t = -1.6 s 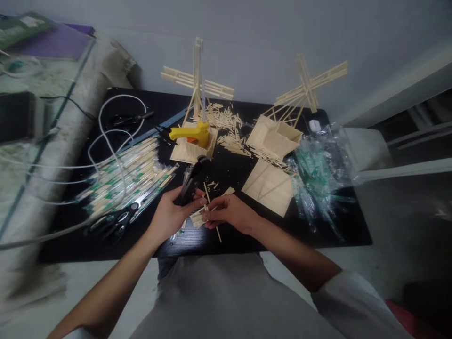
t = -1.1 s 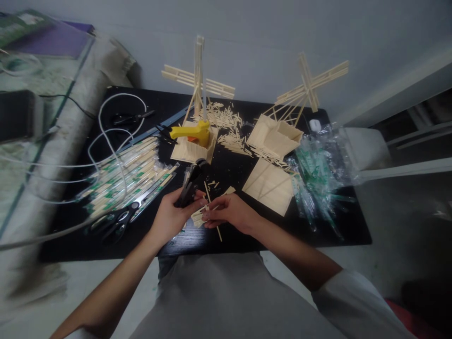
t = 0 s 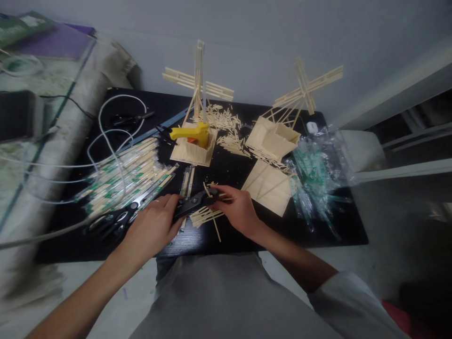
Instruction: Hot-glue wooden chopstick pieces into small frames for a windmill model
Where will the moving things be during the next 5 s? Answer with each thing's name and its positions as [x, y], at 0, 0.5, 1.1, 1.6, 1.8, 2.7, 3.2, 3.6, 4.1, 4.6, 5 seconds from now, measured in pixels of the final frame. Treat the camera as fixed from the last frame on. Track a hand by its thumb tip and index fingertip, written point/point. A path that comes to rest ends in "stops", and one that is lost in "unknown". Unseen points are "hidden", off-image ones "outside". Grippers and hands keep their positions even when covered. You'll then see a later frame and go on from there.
black cutting pliers: [191, 203] [192, 205] [192, 205] [192, 205] [192, 205] [195, 203] [195, 203] [195, 204] [171, 202] [176, 209] [185, 211]
short wooden chopstick piece: [209, 193] [209, 193] [209, 192] [209, 192] [208, 191] [209, 191] [209, 191] [208, 192] [222, 187] [221, 189] [220, 191]
left hand: [180, 212]/[179, 204] [179, 214]/[177, 212] [179, 214]/[177, 210] [181, 214]/[178, 213] [181, 215]/[177, 214] [186, 214]/[180, 213] [188, 214]/[182, 211] [180, 214]/[179, 212] [178, 203]/[165, 205] [186, 204]/[174, 218] [196, 205]/[183, 217]
right hand: [204, 204]/[205, 188] [204, 203]/[205, 188] [205, 204]/[205, 188] [205, 202]/[205, 187] [206, 202]/[206, 186] [209, 201]/[209, 183] [209, 202]/[209, 184] [207, 203]/[207, 186] [216, 191]/[213, 186] [224, 186]/[215, 180] [210, 190]/[205, 186]

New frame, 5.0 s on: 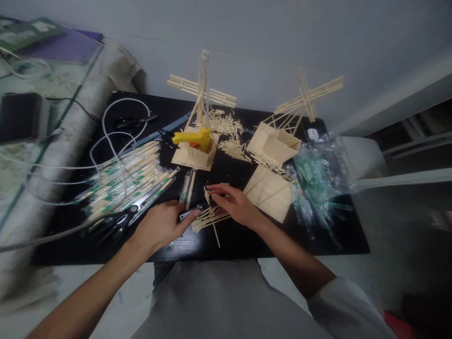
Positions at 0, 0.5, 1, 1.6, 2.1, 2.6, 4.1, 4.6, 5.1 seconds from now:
black cutting pliers: [185, 215] [189, 208] [177, 186] [176, 195] [178, 195] [177, 198] [181, 192] [166, 182] [155, 179]
short wooden chopstick piece: [220, 195] [219, 198] [233, 198] [239, 221] [241, 226] [242, 220] [235, 217] stops
left hand: [197, 209]/[183, 221] [199, 205]/[180, 215] [176, 193]/[171, 209] [180, 198]/[171, 208] [181, 199]/[170, 209] [180, 200]/[170, 208] [184, 194]/[174, 200] [172, 188]/[167, 187] [164, 185]/[151, 173]
right hand: [211, 195]/[205, 190] [213, 191]/[213, 194] [230, 200]/[228, 191] [235, 223]/[233, 222] [238, 229]/[232, 221] [240, 218]/[234, 218] [229, 218]/[233, 213] [235, 214]/[237, 213] [235, 214]/[234, 215]

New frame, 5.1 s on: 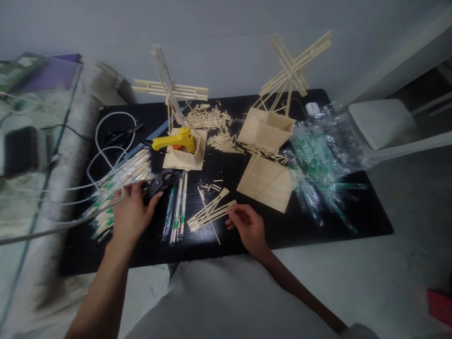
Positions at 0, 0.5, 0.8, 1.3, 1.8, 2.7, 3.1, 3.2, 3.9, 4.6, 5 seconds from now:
yellow hot glue gun: [177, 140] [177, 140] [177, 140] [177, 140] [177, 140] [177, 140] [177, 140] [177, 140] [177, 140] [183, 141] [168, 125]
narrow chopstick blade frame: [208, 207] [208, 207] [208, 207] [209, 201] [188, 209] [200, 214] stops
left hand: [160, 192]/[146, 181] [164, 193]/[157, 182] [199, 209]/[197, 208] [204, 203]/[199, 208] [190, 210]/[187, 211] [192, 209]/[188, 213] [188, 206]/[172, 218] [193, 212]/[178, 219] [169, 144]/[160, 156] [179, 144]/[174, 139] [166, 135]/[157, 128]
right hand: [229, 212]/[230, 212] [227, 214]/[227, 213] [226, 215]/[230, 217] [225, 214]/[227, 214] [228, 212]/[223, 206] [221, 214]/[229, 211] stops

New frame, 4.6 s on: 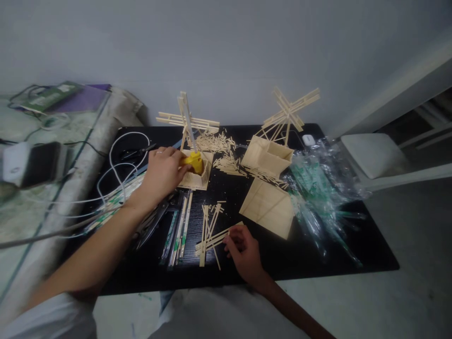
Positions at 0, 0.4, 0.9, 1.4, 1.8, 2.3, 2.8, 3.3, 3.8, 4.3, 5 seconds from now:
yellow hot glue gun: [192, 162] [182, 149] [169, 201] [167, 210] [163, 209] stops
left hand: [189, 165]/[184, 160] [179, 157]/[172, 151] [177, 209]/[172, 225] [177, 217]/[173, 232] [175, 216]/[175, 224] [173, 217]/[173, 228] [171, 216]/[176, 217] [171, 216]/[176, 218] [172, 216]/[174, 223] [170, 214]/[172, 229] [165, 213]/[177, 218]
right hand: [223, 236]/[229, 234] [224, 237]/[229, 234] [223, 238]/[230, 235] [222, 249]/[228, 245] [297, 268]/[295, 278] [296, 143]/[292, 144] [294, 142]/[291, 144] [324, 148]/[321, 150] [256, 232]/[254, 229] [221, 254]/[228, 246] [227, 243]/[230, 243]

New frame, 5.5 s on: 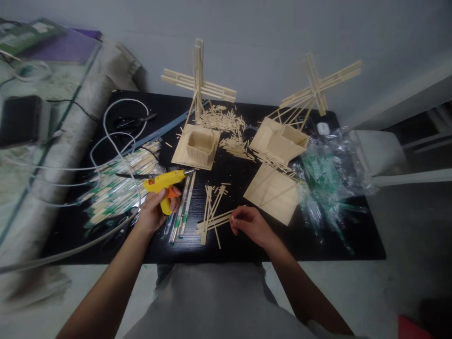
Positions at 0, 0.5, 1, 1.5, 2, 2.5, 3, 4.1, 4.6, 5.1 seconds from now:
yellow hot glue gun: [164, 184] [164, 185] [163, 184] [165, 184] [166, 185] [170, 188] [172, 190] [176, 192] [178, 192] [164, 174]
short wooden chopstick piece: [232, 219] [233, 219] [233, 218] [235, 220] [240, 218] [222, 190] [215, 192] [213, 191] [214, 191] [219, 192]
left hand: [165, 190]/[179, 195] [165, 189]/[178, 197] [166, 189]/[178, 197] [166, 189]/[178, 196] [167, 190]/[179, 198] [173, 193]/[181, 201] [174, 196]/[180, 205] [178, 197]/[179, 210] [181, 198]/[180, 209] [182, 182]/[176, 190]
right hand: [231, 223]/[234, 222] [232, 222]/[234, 222] [232, 220]/[234, 221] [234, 219]/[234, 221] [239, 217]/[238, 219] [222, 193]/[223, 194] [215, 196]/[216, 196] [216, 195]/[216, 197] [218, 194]/[217, 195] [222, 194]/[222, 192]

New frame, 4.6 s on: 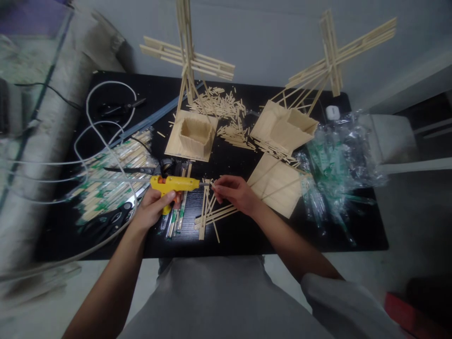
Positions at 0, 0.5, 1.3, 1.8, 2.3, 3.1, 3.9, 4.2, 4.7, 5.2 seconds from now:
yellow hot glue gun: [172, 186] [155, 167] [159, 165] [160, 166] [157, 171] stops
short wooden chopstick piece: [210, 185] [217, 186] [217, 185] [216, 186] [213, 189] [209, 194] [213, 192] stops
narrow chopstick blade frame: [210, 207] [210, 207] [210, 207] [210, 207] [210, 207] [212, 202] [213, 198] [213, 199] [212, 203] [217, 209]
left hand: [175, 193]/[176, 204] [175, 176]/[170, 184] [160, 173]/[144, 177] [175, 182]/[170, 186] [214, 191]/[211, 191] [208, 197]/[205, 203] [212, 196]/[209, 202] [210, 197]/[208, 202] [210, 191]/[212, 191] [210, 191]/[214, 190]
right hand: [215, 188]/[214, 189] [219, 188]/[220, 185] [219, 191]/[219, 187] [217, 192]/[218, 190] [210, 195]/[214, 193] [223, 185]/[212, 181] [222, 187]/[213, 181] [219, 187]/[213, 181] [217, 187]/[218, 176] [217, 189]/[218, 178]

